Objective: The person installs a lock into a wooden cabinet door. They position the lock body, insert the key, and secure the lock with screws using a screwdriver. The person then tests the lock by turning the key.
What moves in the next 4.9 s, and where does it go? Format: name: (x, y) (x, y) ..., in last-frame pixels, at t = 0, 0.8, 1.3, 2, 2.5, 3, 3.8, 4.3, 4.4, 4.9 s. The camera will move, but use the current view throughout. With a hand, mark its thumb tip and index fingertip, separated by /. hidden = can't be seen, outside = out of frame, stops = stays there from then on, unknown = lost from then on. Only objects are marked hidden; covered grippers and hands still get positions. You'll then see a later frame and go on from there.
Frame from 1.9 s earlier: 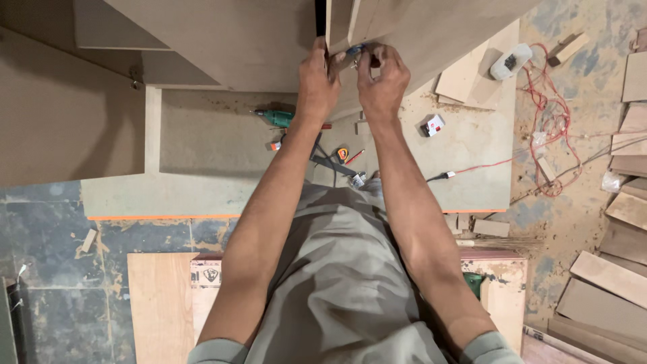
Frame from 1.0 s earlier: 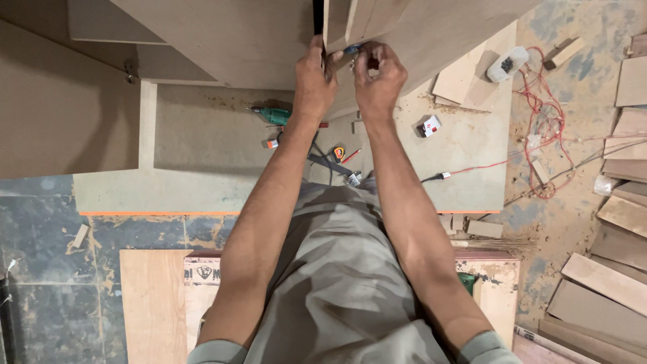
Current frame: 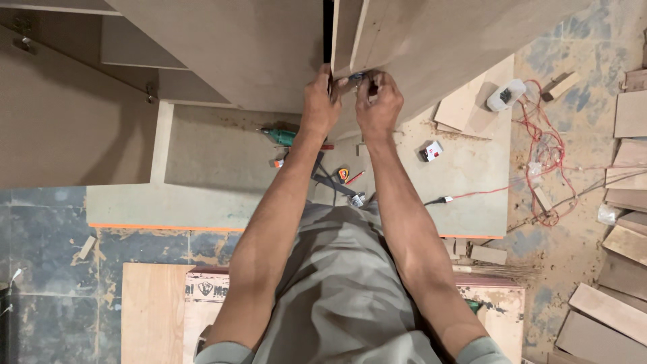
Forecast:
wooden cabinet door with long handle: (435, 45) (434, 42) (472, 2) outside outside outside outside (438, 5) (437, 2) (422, 3)
metal cabinet lock with keys: (358, 79) (357, 80) (359, 77) (357, 80) (355, 74) (352, 52) (352, 55) (350, 51) (347, 53) (337, 58)
left hand: (341, 79)/(337, 70) (340, 77)/(337, 68) (341, 76)/(338, 62) (339, 73)/(330, 68) (349, 74)/(345, 77) (322, 56)/(315, 37) (325, 70)/(325, 53) (326, 63)/(322, 49) (328, 60)/(321, 50) (335, 57)/(333, 61)
right hand: (366, 78)/(369, 77) (364, 83)/(370, 81) (364, 79)/(366, 78) (366, 95)/(367, 87) (366, 102)/(365, 93) (370, 97)/(371, 90) (361, 57)/(361, 60) (357, 63)/(358, 56) (353, 64)/(355, 53) (368, 73)/(361, 63)

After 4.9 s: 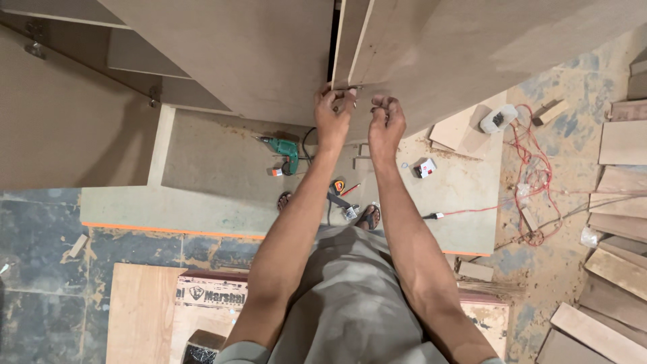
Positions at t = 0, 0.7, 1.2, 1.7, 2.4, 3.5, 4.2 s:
wooden cabinet door with long handle: (440, 53) (454, 52) (429, 70) (433, 73) (438, 72) (429, 75) (428, 78)
metal cabinet lock with keys: (353, 94) (352, 91) (352, 91) (362, 80) stops
left hand: (351, 93)/(348, 96) (339, 106)/(332, 109) (342, 92)/(327, 79) (361, 71)/(348, 60) (362, 71)/(346, 62) (349, 77)/(333, 56) (351, 78)/(339, 68)
right hand: (382, 111)/(376, 101) (378, 108)/(373, 101) (374, 90)/(373, 92) (380, 76)/(380, 72) (374, 72)/(381, 74) (369, 74)/(377, 75) (373, 78)/(378, 78)

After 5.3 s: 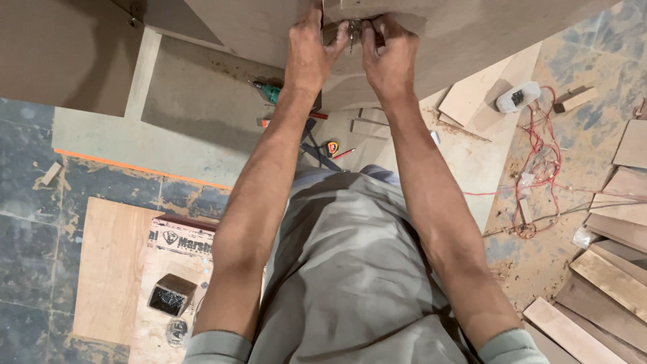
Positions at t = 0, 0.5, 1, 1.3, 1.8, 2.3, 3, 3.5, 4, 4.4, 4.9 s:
wooden cabinet door with long handle: (440, 34) (436, 35) (436, 34) (438, 38) (449, 14) stops
left hand: (345, 25)/outside (343, 26)/(324, 3) (344, 28)/(324, 20) (343, 31)/(324, 19) (344, 28)/(324, 11) (340, 28)/(323, 10) (338, 26)/(322, 11) (338, 30)/(323, 6) (340, 30)/(321, 7) (341, 28)/(324, 16) (342, 26)/(325, 14)

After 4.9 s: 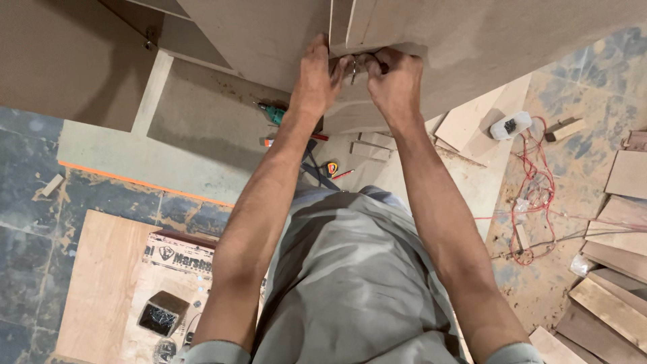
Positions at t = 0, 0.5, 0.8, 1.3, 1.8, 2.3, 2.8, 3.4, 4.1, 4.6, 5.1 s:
wooden cabinet door with long handle: (445, 49) (447, 47) (440, 45) (443, 46) (453, 43) (454, 44) (446, 47) (449, 39) (432, 52) (415, 45) (436, 22)
metal cabinet lock with keys: (356, 66) (355, 65) (354, 65) (350, 65) (354, 67) (351, 66) (349, 65) (357, 65) (365, 65) (358, 17) (358, 17)
left hand: (346, 56)/(330, 45) (346, 55)/(331, 41) (350, 56)/(330, 42) (352, 54)/(331, 36) (351, 56)/(331, 37) (342, 59)/(331, 38) (339, 61)/(319, 31) (340, 60)/(334, 36) (344, 66)/(346, 48) (327, 40)/(330, 18) (308, 19)/outside
right hand: (372, 59)/(368, 55) (370, 57)/(364, 55) (364, 61)/(366, 54) (364, 58)/(366, 56) (366, 59)/(365, 62) (364, 61)/(365, 64) (360, 63)/(374, 64) (365, 62)/(370, 59) (362, 68)/(372, 70) (351, 74)/(369, 68) (357, 67)/(366, 56)

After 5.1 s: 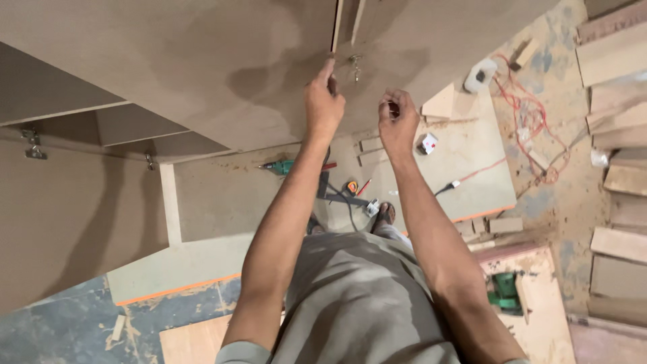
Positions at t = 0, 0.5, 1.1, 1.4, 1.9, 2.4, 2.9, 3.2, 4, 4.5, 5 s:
wooden cabinet door with long handle: (425, 49) (470, 13) (486, 3) (499, 7) (501, 21) (446, 168) stops
left hand: (335, 88)/(332, 59) (346, 84)/(344, 59) (353, 119)/(354, 97) (344, 134)/(346, 115) (332, 151)/(332, 137) (333, 197)/(334, 187) (330, 218)/(333, 209) (327, 227)/(329, 225) (302, 242)/(303, 245) (297, 252)/(297, 255) (288, 247)/(287, 254)
right hand: (386, 103)/(389, 93) (396, 100)/(394, 78) (385, 78)/(382, 51) (384, 85)/(386, 50) (390, 82)/(392, 45) (368, 181)/(366, 177) (348, 214)/(349, 218) (342, 229)/(333, 225) (310, 264)/(302, 257) (305, 269)/(296, 262) (292, 270)/(284, 262)

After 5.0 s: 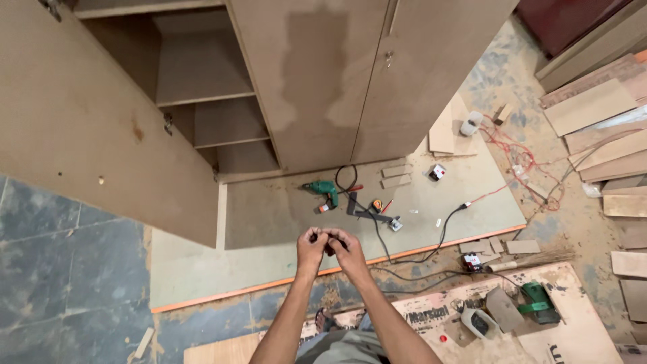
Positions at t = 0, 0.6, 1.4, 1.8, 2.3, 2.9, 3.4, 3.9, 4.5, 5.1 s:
left hand: (325, 233)/(324, 239) (321, 231)/(323, 235) (303, 264)/(302, 263) (283, 276)/(283, 277) (278, 269)/(276, 269) (279, 293)/(280, 296) (286, 280)/(285, 287) (276, 275)/(273, 279) (312, 223)/(312, 222) (314, 207)/(315, 209)
right hand: (331, 240)/(324, 235) (334, 235)/(330, 229) (312, 273)/(319, 274) (293, 274)/(294, 274) (283, 266)/(279, 270) (282, 289)/(279, 295) (286, 275)/(279, 282) (284, 273)/(279, 274) (324, 228)/(324, 230) (323, 212)/(323, 215)

